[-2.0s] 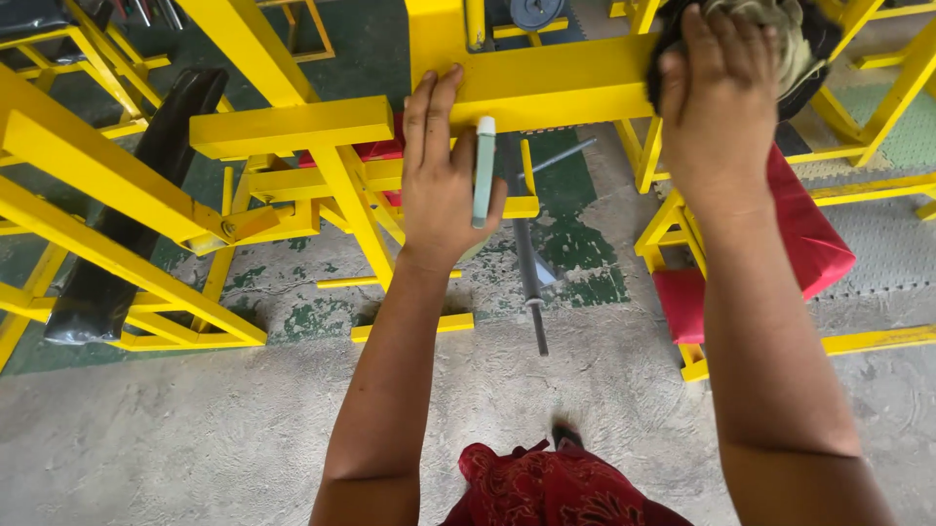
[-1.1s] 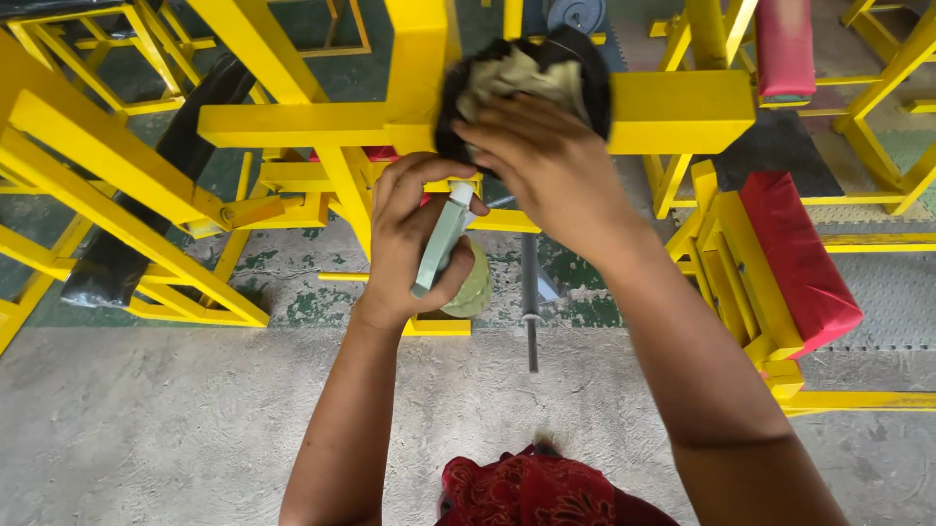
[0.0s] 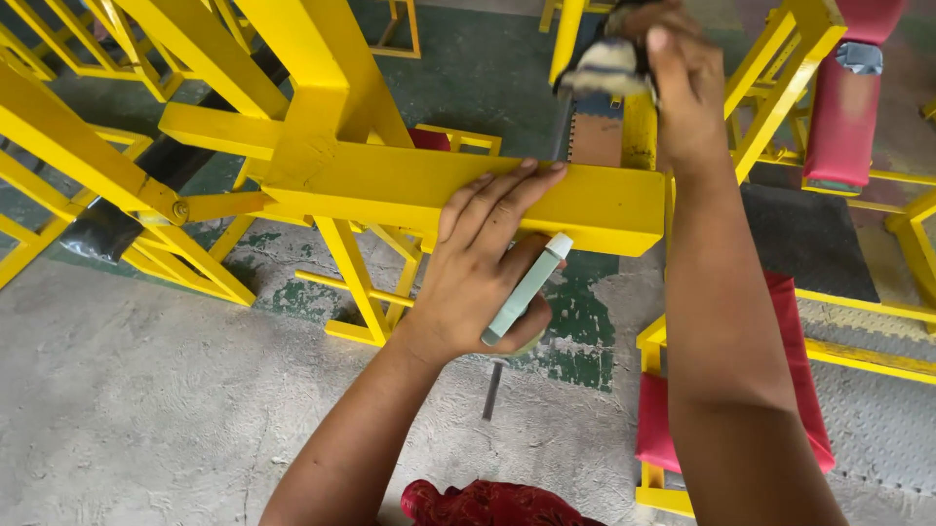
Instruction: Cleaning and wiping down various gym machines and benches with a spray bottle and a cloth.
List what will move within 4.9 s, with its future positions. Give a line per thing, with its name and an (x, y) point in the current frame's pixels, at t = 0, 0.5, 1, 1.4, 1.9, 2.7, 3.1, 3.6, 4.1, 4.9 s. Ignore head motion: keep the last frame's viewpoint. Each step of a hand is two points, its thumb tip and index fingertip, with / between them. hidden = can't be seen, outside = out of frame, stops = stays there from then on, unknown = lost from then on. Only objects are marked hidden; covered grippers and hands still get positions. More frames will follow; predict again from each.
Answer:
green spray bottle: (524, 300) (512, 288) (454, 398) (337, 462) (292, 402) (165, 249) (112, 224) (101, 196) (189, 177) (224, 174)
black and beige striped cloth: (622, 56) (640, 110) (497, 348) (386, 405) (340, 358) (279, 122) (174, 142) (245, 142) (248, 115) (433, 223)
left hand: (539, 305)/(542, 253) (530, 290)/(536, 258) (468, 401)/(474, 353) (363, 441)/(366, 425) (306, 405)/(314, 369) (171, 242)/(172, 219) (120, 220)/(124, 198) (109, 189)/(117, 173) (203, 176)/(210, 139) (242, 176)/(244, 116)
right hand: (654, 36)/(628, 50) (725, 121)/(682, 118) (528, 347)/(495, 324) (403, 407)/(394, 395) (351, 365)/(354, 344) (270, 150)/(264, 117) (175, 188)/(149, 152) (247, 181)/(234, 147) (243, 143)/(243, 99) (401, 236)/(417, 227)

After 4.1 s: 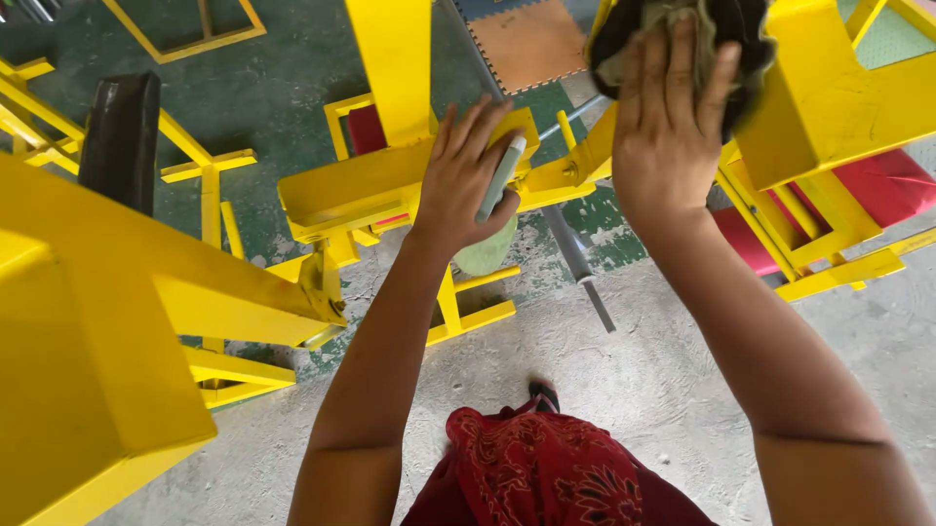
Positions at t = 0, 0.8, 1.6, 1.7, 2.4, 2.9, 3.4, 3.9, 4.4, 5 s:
green spray bottle: (493, 205) (497, 189) (498, 188) (501, 185) (501, 188) (506, 189) (507, 186) (476, 216) (379, 310) (418, 296)
black and beige striped cloth: (680, 56) (598, 152) (561, 170) (556, 179) (672, 180) (627, 157) (628, 155) (599, 100) (381, 165) (407, 232)
left hand: (511, 194)/(510, 144) (512, 181)/(505, 105) (513, 181)/(508, 104) (515, 179)/(510, 104) (511, 176)/(506, 103) (518, 174)/(516, 99) (519, 175)/(516, 100) (490, 207)/(480, 137) (381, 289)/(370, 252) (432, 274)/(423, 259)
right hand: (644, 103)/(652, 44) (568, 183)/(575, 167) (559, 213)/(552, 186) (545, 211)/(544, 194) (686, 180)/(679, 165) (591, 179)/(615, 154) (593, 170)/(636, 151) (581, 149)/(587, 127) (390, 200)/(352, 173) (436, 237)/(407, 218)

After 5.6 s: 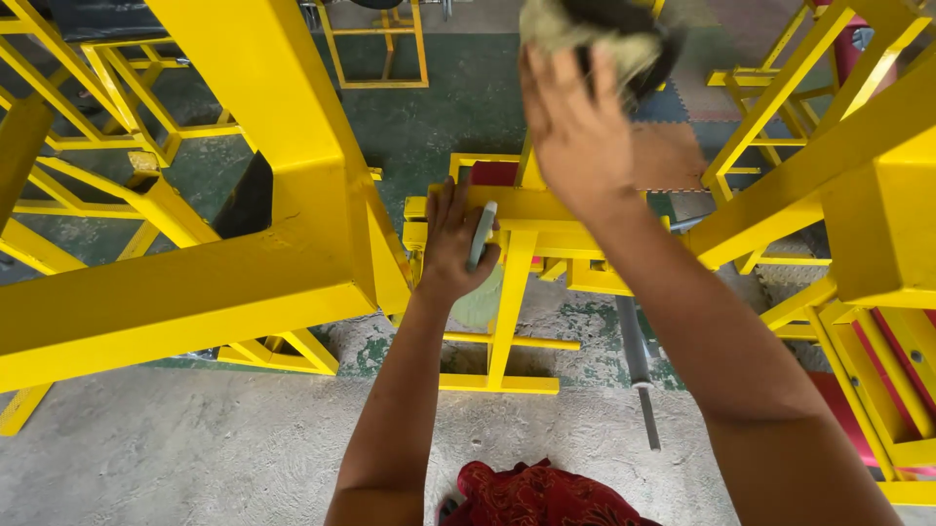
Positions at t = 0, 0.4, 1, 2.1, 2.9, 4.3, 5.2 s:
green spray bottle: (478, 260) (480, 245) (490, 253) (503, 273) (529, 433) outside (132, 520)
black and beige striped cloth: (603, 44) (526, 150) (589, 156) (577, 199) (541, 376) (546, 315) (360, 299)
left hand: (491, 243)/(489, 217) (496, 250)/(487, 200) (504, 247)/(495, 206) (520, 258)/(509, 238) (550, 425)/(553, 401) (136, 497)/(134, 460) (141, 511)/(149, 464)
right hand: (544, 117)/(529, 56) (517, 187)/(515, 146) (570, 185)/(566, 172) (583, 228)/(575, 209) (572, 389)/(550, 368) (479, 332)/(463, 275) (347, 342)/(303, 304)

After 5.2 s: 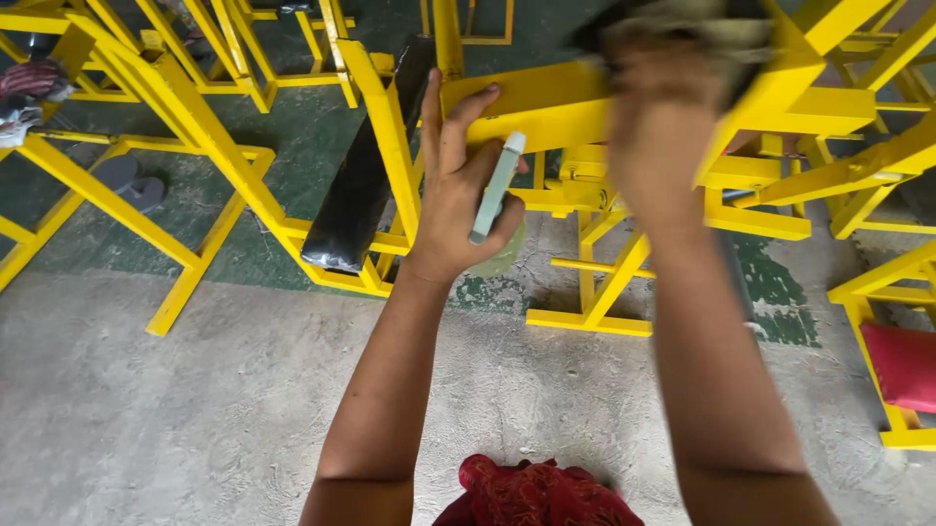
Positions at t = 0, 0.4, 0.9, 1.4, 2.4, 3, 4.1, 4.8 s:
green spray bottle: (497, 205) (510, 190) (546, 180) (559, 197) (486, 287) (583, 321) (596, 312) (593, 310)
black and beige striped cloth: (680, 47) (713, 13) outside (675, 32) (524, 146) (626, 284) (669, 208) (653, 218)
left hand: (511, 193)/(511, 167) (523, 187)/(527, 156) (550, 173)/(563, 145) (560, 192)/(585, 154) (500, 275)/(519, 262) (604, 328)/(606, 316) (614, 302)/(619, 294) (611, 306)/(615, 298)
right hand: (642, 98)/(633, 55) (679, 60)/(671, 30) (782, 37)/(774, 11) (635, 81)/(626, 54) (510, 210)/(507, 193) (657, 282)/(640, 276) (616, 220)/(612, 207) (634, 242)/(627, 215)

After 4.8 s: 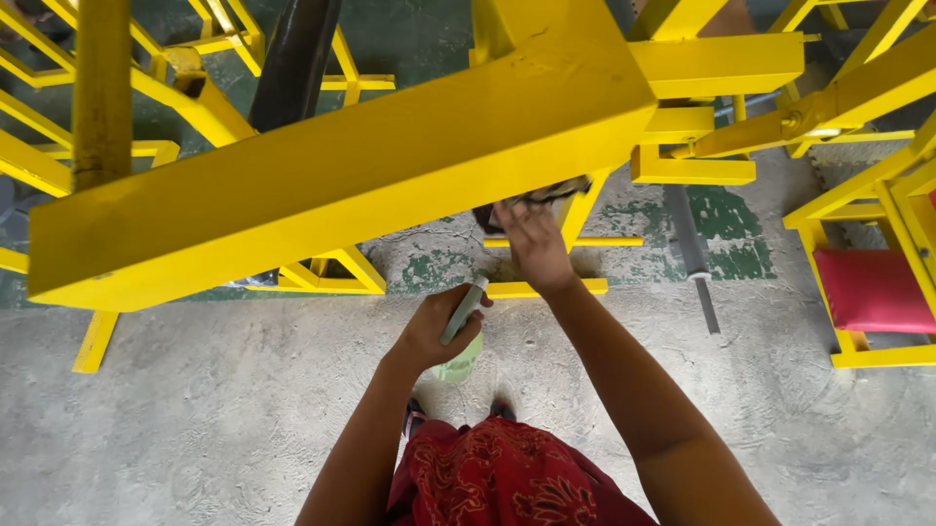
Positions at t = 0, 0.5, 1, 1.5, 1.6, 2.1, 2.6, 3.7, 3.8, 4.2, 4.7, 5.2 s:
green spray bottle: (461, 326) (474, 321) (484, 266) (502, 257) (506, 250) (501, 258) (492, 349) (515, 317) (522, 306) (530, 285) (530, 277) (541, 259)
black and beige striped cloth: (529, 202) (510, 296) (512, 204) (538, 144) (537, 121) (537, 173) (553, 319) (558, 256) (555, 168) (553, 114) (535, 197) (580, 132)
left hand: (478, 318)/(484, 307) (494, 320)/(494, 300) (492, 265)/(499, 241) (510, 245)/(518, 223) (510, 241)/(521, 216) (508, 244)/(518, 226) (511, 351)/(514, 337) (525, 321)/(525, 299) (532, 306)/(531, 287) (540, 287)/(536, 267) (539, 278)/(531, 258) (550, 259)/(547, 240)
right hand: (515, 229)/(500, 203) (527, 297)/(509, 279) (527, 171)/(522, 144) (570, 149)/(529, 155) (571, 143)/(535, 158) (537, 196)/(538, 189) (589, 315)/(556, 298) (565, 234)/(549, 240) (566, 189)/(557, 172) (545, 143)/(542, 123) (531, 218)/(531, 214) (594, 138)/(589, 135)

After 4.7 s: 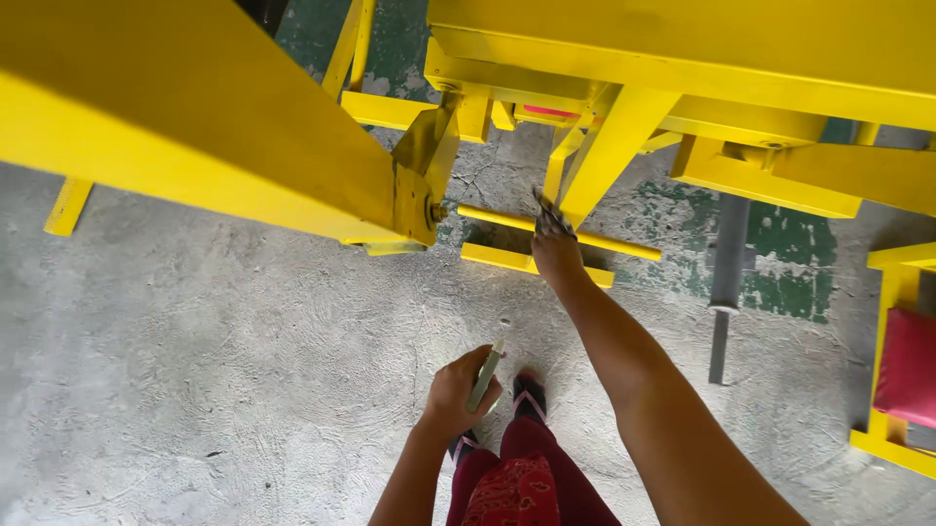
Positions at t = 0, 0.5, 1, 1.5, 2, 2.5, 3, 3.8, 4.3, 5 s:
green spray bottle: (486, 377) (507, 356) (494, 368) (484, 393) (511, 487) outside outside outside outside outside
black and beige striped cloth: (550, 218) (614, 184) (535, 278) (509, 358) (562, 454) outside hidden outside outside outside
left hand: (496, 383)/(496, 349) (517, 361)/(524, 330) (505, 369)/(509, 340) (494, 407)/(490, 371) (530, 491)/(548, 473) outside unknown
right hand: (537, 244)/(539, 236) (627, 207)/(628, 186) (557, 254)/(543, 261) (539, 352)/(516, 356) (584, 465)/(559, 440) outside unknown

